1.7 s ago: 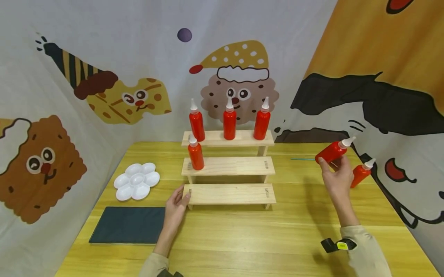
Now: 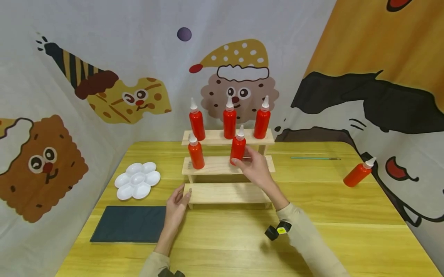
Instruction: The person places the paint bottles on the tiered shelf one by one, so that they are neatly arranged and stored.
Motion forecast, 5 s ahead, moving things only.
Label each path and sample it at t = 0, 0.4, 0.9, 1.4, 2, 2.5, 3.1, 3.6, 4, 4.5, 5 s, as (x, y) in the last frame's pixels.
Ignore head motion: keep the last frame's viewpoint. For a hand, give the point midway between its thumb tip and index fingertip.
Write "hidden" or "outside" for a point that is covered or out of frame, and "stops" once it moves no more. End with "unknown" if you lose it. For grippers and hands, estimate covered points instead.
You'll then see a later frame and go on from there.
red paint bottle with white nozzle: (238, 148) (228, 150) stops
red paint bottle with white nozzle: (359, 173) (359, 173) (359, 173) (359, 173) (359, 173) (359, 173) (359, 173) (359, 171) (359, 171) (361, 160) (348, 148)
right hand: (235, 155) (227, 157) (227, 158) (236, 158) (291, 152) (353, 147) (378, 164) (361, 175) (359, 177) (360, 164) (345, 152)

